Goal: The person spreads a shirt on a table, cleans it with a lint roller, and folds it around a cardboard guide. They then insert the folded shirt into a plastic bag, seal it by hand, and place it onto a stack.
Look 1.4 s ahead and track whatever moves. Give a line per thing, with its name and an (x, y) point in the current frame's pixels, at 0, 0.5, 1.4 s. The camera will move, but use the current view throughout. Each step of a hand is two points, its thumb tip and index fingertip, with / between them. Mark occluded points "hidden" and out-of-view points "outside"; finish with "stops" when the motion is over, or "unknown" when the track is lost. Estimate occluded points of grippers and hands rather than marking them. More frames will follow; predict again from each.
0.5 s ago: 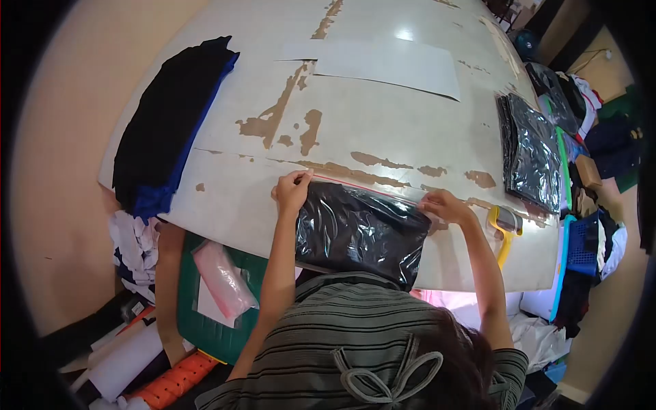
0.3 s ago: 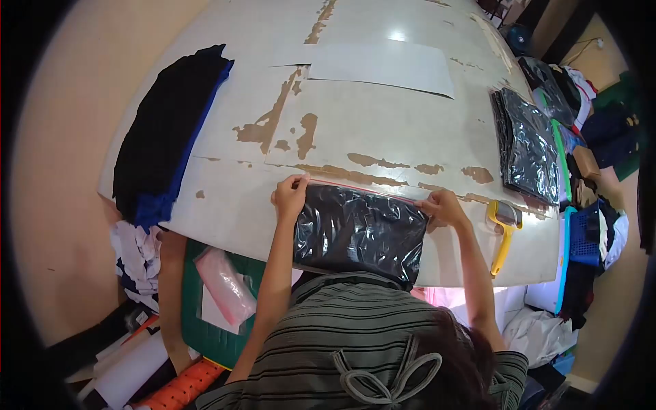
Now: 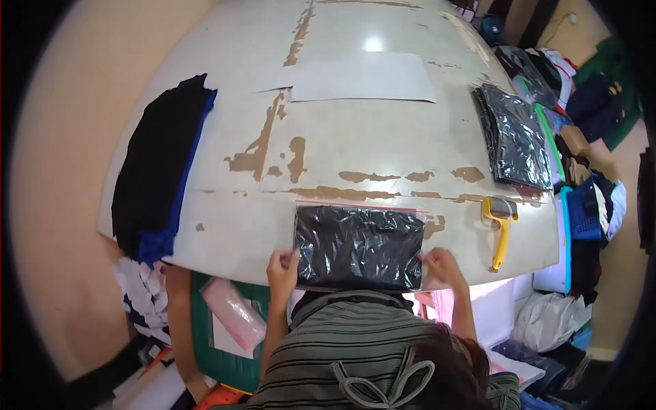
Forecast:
black shirt in clear plastic bag: (358, 260) (361, 197) (436, 197)
left hand: (295, 251)/(291, 254) (264, 174)/(261, 177) (393, 173)/(397, 163)
right hand: (422, 255)/(431, 257) (467, 200)/(470, 204) (480, 197)/(474, 170)

